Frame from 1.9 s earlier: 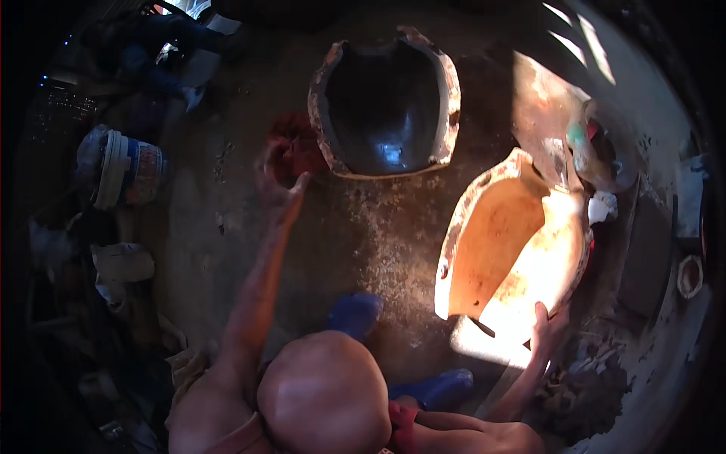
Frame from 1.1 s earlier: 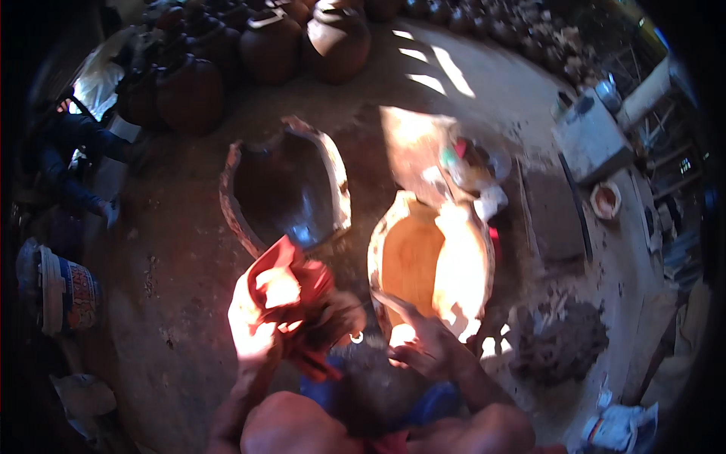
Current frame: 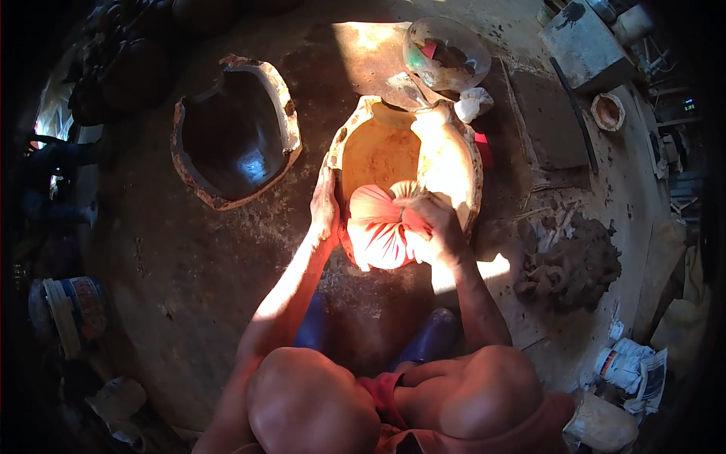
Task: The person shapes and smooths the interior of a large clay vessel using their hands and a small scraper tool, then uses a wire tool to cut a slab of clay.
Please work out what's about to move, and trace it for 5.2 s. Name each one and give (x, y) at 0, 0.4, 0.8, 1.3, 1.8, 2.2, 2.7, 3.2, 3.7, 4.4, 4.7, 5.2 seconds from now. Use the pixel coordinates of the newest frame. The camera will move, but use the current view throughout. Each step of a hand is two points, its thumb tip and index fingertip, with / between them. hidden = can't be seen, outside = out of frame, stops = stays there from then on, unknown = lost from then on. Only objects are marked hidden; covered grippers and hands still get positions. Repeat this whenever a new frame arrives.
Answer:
red cloth dusting pouch: (383, 225) (389, 170) (412, 140) (453, 176) (447, 219) (406, 184) (447, 155) (447, 127) (426, 220) (185, 280) (163, 300) (167, 298)
orange-lined vessel mold half: (403, 170) (412, 186) (422, 188) (439, 196) (438, 175) (435, 186) (426, 189) (437, 185) (414, 178) (414, 178) (414, 178) (419, 184)
left hand: (328, 166)/(336, 159) (327, 160)/(344, 165) (384, 177)/(356, 139) (413, 187)/(389, 133) (408, 170)/(375, 134) (385, 162)/(365, 138) (392, 184)/(359, 140) (389, 199)/(368, 140) (361, 209)/(335, 147) (170, 292)/(142, 283) (204, 282)/(178, 269) (350, 227)/(342, 207)
right hand: (410, 225)/(404, 200) (406, 178)/(412, 155) (426, 151)/(429, 133) (473, 193)/(471, 174) (465, 231)/(467, 215) (429, 186)/(430, 172) (460, 160)/(470, 140) (463, 124)/(468, 108) (452, 218)/(453, 197) (322, 265)/(299, 224) (500, 186)/(514, 177) (455, 226)/(479, 209)

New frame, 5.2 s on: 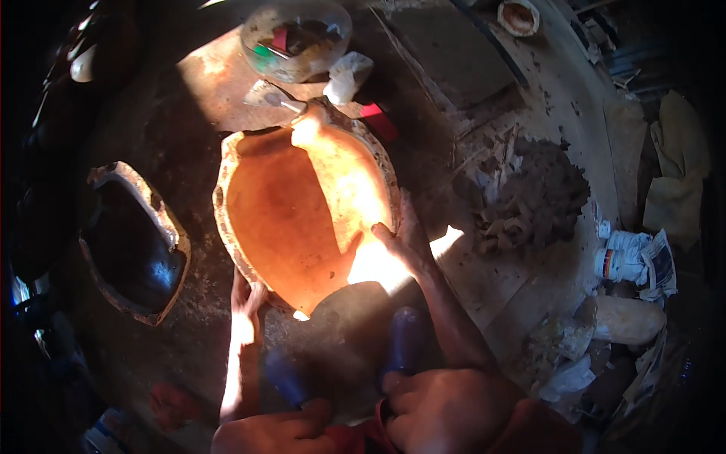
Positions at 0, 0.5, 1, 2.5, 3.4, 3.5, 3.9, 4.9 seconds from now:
orange-lined vessel mold half: (309, 210) (295, 267) (286, 255) stops
small red plastic scraper: (379, 120) (379, 120) (382, 113) (297, 17) (414, 10) (421, 4) (417, 8) (463, 62)
left hand: (269, 280)/(255, 260) (266, 336)/(254, 327) (245, 424)/(235, 410) outside outside (520, 3)/(508, 5) (550, 41)/(540, 43) (618, 99)/(604, 100)
right hand: (375, 225)/(397, 190) (362, 284)/(370, 269) (388, 138)/(394, 122) (310, 36)/(312, 38) (424, 31)/(421, 31) (433, 22)/(430, 22) (426, 28)/(424, 28) (475, 84)/(464, 81)

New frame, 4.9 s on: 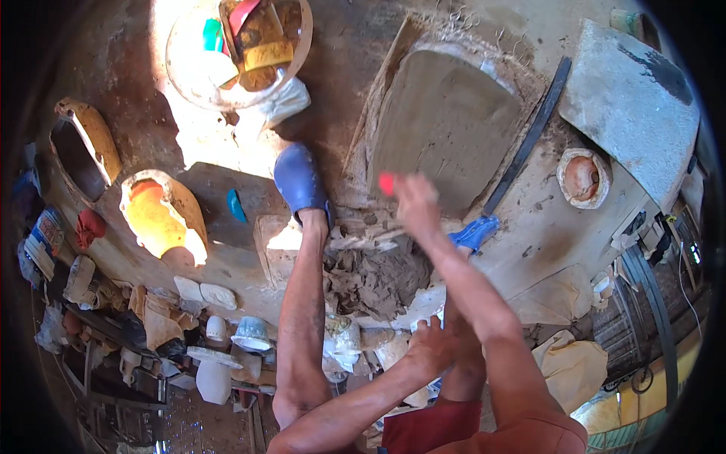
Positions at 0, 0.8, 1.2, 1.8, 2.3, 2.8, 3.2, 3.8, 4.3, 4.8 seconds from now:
small red plastic scraper: (389, 183) (452, 53) (409, 197) (429, 158) (501, 77) (442, 195) (490, 125) (465, 197) (376, 186) (509, 103)
left hand: (444, 355)/(451, 334) (450, 349)/(457, 334) (454, 343)/(462, 327) (446, 334)/(453, 321) (451, 330)/(457, 315) (450, 326)/(455, 309) (455, 323)/(458, 306) (450, 303)/(450, 290) (409, 249)/(408, 240) (436, 262)/(432, 249)
right hand: (403, 189)/(398, 176) (459, 75)/(454, 73) (418, 206)/(413, 196) (444, 168)/(442, 165) (512, 99)/(507, 93) (460, 199)/(457, 195) (506, 137)/(501, 132) (457, 206)/(459, 205) (388, 201)/(391, 202) (499, 107)/(497, 108)

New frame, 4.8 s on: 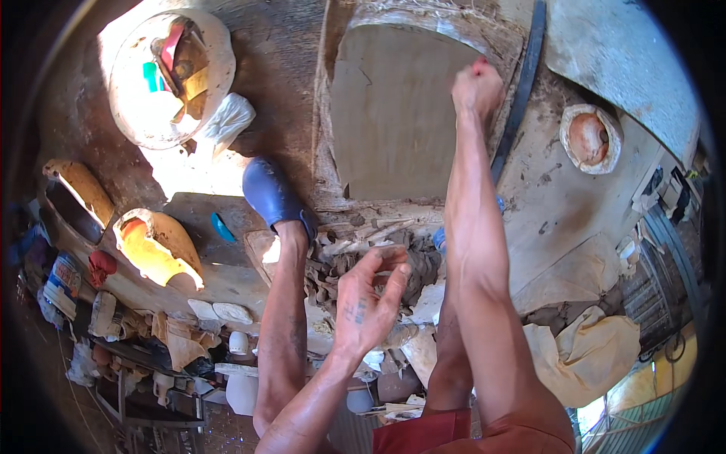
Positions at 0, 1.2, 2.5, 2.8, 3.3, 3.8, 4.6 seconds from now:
small red plastic scraper: (479, 66) (252, 158) stops
long black flat bar: (523, 91) (523, 91) (678, 228) (564, 75) (428, 45) (412, 35) (409, 46)
left hand: (404, 268)/(401, 252) (361, 268)/(351, 246) (561, 367)/(568, 357) (460, 215)/(484, 157) (303, 51)/(312, 29) (276, 41)/(290, 21) (277, 52)/(295, 34)
right hand: (466, 72)/(465, 74) (463, 162)/(476, 159) (581, 355)/(585, 338) (583, 258)/(599, 243) (511, 97)/(516, 81) (497, 85)/(491, 62) (496, 99)/(488, 75)

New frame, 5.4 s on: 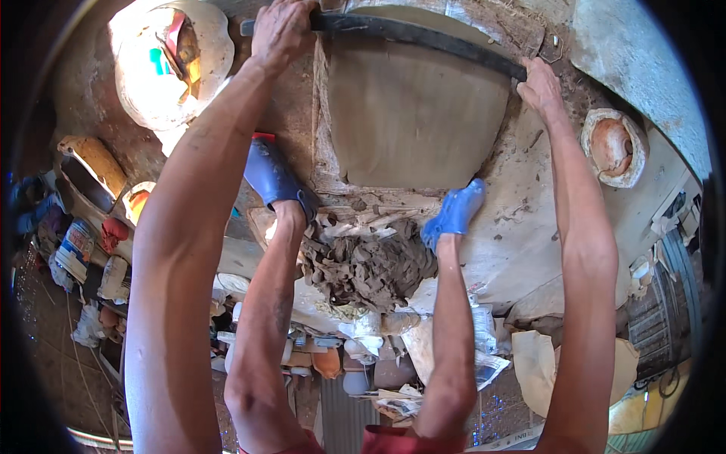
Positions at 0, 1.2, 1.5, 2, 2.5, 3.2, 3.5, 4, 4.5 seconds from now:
long black flat bar: (406, 33) (397, 183) (395, 195) (411, 207) (420, 223) (547, 127) (535, 137) (532, 147) (532, 147)
flat gray clay slab: (413, 102) (413, 102) (413, 102) (413, 102) (413, 102) (413, 102) (389, 111) (400, 120) (404, 129)
left hand: (302, 30)/(311, 11) (311, 179)/(319, 160) (317, 197)/(322, 180) (336, 220)/(336, 204) (352, 241)/(351, 223) (389, 205)/(371, 194) (384, 184)/(380, 179) (383, 178)/(380, 179) (383, 193)/(377, 207)
right hand: (524, 84)/(519, 59) (488, 188)/(486, 173) (489, 189)/(486, 174) (493, 188)/(489, 174) (498, 189)/(493, 180) (524, 196)/(532, 188) (500, 167)/(517, 159) (456, 171)/(463, 173) (428, 175)/(415, 189)

